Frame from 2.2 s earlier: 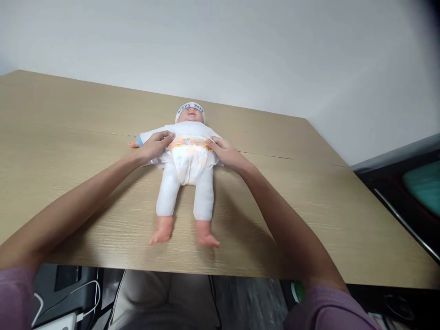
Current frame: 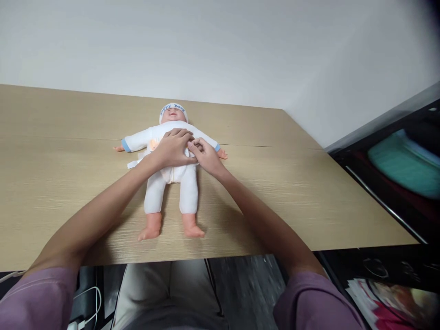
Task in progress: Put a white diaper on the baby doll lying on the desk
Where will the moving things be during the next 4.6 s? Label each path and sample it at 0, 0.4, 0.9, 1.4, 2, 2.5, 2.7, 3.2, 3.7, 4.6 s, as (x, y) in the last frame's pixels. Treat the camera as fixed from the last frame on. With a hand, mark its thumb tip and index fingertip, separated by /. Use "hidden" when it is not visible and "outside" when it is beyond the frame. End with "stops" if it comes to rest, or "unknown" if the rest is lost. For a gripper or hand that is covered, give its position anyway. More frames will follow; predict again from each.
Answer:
left hand: (196, 159)/(196, 143) (181, 143)/(181, 126) (143, 163)/(133, 164) (149, 145)/(139, 156) (161, 142)/(156, 145) (152, 145)/(149, 141) (169, 177)/(164, 182) (170, 180)/(158, 184) (166, 180)/(159, 183) (167, 179)/(166, 175)
right hand: (187, 143)/(190, 149) (192, 162)/(183, 147) (178, 150)/(174, 139) (152, 159)/(151, 138) (162, 141)/(158, 129) (177, 146)/(166, 135) (177, 178)/(174, 174) (176, 181)/(182, 185) (175, 189)/(177, 184) (176, 185)/(180, 183)

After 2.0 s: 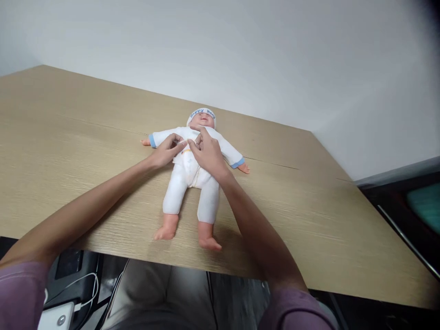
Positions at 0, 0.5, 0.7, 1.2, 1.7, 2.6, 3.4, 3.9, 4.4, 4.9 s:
left hand: (190, 143)/(182, 144) (182, 144)/(180, 140) (195, 180)/(188, 183) (191, 182)/(178, 184) (189, 182)/(181, 183) (191, 181)/(188, 176) (193, 180)/(192, 177) (190, 179)/(190, 174) (172, 163)/(168, 156) (175, 143)/(162, 140)
right hand: (190, 142)/(187, 129) (206, 150)/(198, 136) (203, 182)/(201, 178) (197, 184)/(202, 189) (195, 193)/(197, 188) (197, 188)/(200, 188) (199, 184)/(199, 185) (204, 184)/(205, 186) (227, 181)/(224, 176) (221, 148)/(222, 145)

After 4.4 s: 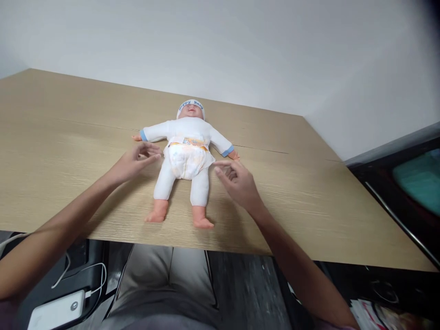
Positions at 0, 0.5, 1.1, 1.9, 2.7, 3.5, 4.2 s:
baby doll in white outfit: (188, 142) (187, 141) outside outside outside outside outside
white diaper with orange print: (187, 159) (187, 160) outside outside outside outside (203, 266)
left hand: (162, 155)/(159, 149) (166, 136)/(154, 135) outside outside outside outside/(220, 307) outside
right hand: (215, 167)/(214, 164) (211, 138)/(212, 135) (221, 297)/(201, 278) (205, 303)/(202, 304) (201, 329)/outside outside (198, 259)/(200, 258)

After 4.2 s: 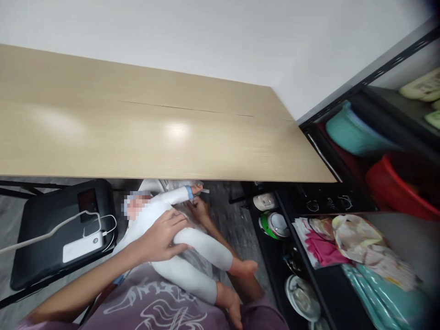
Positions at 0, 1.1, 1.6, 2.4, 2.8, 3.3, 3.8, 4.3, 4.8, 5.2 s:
baby doll in white outfit: (162, 234) (163, 235) (157, 241) (178, 176) (173, 149) (174, 122) (175, 102) (175, 101) (173, 96) (173, 96)
white diaper with orange print: (191, 204) (181, 201) (181, 201) (181, 201) (181, 201) (181, 201) (181, 201) (181, 201) (181, 201) (184, 211)
left hand: (192, 246)/(194, 232) (204, 258)/(199, 238) (128, 245)/(127, 235) (149, 168)/(147, 156) (149, 142)/(138, 139) (152, 117)/(142, 106) (155, 100)/(146, 89) (146, 104)/(138, 92) (168, 186)/(165, 180) (179, 204)/(174, 207)
right hand: (187, 201)/(189, 202) (183, 209)/(181, 190) (161, 202)/(158, 195) (205, 161)/(207, 156) (200, 143)/(204, 139) (196, 119)/(200, 117) (196, 103)/(202, 100) (203, 111)/(209, 98) (203, 175)/(200, 165) (197, 200)/(197, 199)

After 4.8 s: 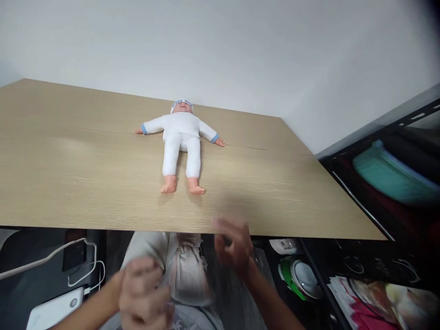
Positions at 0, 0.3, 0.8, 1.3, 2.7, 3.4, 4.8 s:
baby doll in white outfit: (182, 130) (182, 130) (182, 130) (182, 130) (182, 133) (191, 124) (181, 132)
white diaper with orange print: (190, 269) (188, 268) (185, 320) (179, 264) (175, 230) (179, 201) (183, 168)
left hand: (170, 248)/(166, 235) (182, 259)/(175, 259) (184, 323)/(171, 287) unknown
right hand: (215, 232)/(212, 224) (205, 253)/(204, 248) (191, 308)/(188, 278) (184, 265)/(183, 248) (162, 224)/(168, 198) (165, 176)/(168, 159) (206, 166)/(198, 160)

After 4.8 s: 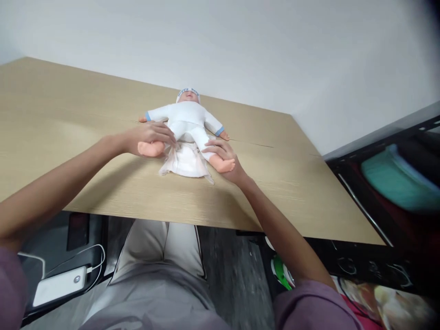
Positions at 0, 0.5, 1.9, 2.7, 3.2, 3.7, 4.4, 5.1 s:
baby doll in white outfit: (187, 122) (187, 122) (185, 131) stops
white diaper with orange print: (186, 159) (186, 159) (187, 133) (184, 148) (182, 148) (182, 148) (183, 149) (183, 145)
left hand: (165, 158)/(174, 153) (155, 164)/(176, 163) (182, 111)/(178, 120) (206, 136)/(203, 130) (204, 145)/(203, 130) (204, 146)/(204, 131) (205, 147)/(203, 131) (198, 133)/(200, 112)
right hand: (211, 159)/(203, 152) (213, 166)/(201, 164) (197, 117)/(196, 122) (211, 151)/(216, 151) (215, 140)/(219, 151) (215, 146)/(218, 150) (209, 133)/(215, 143) (202, 143)/(195, 129)

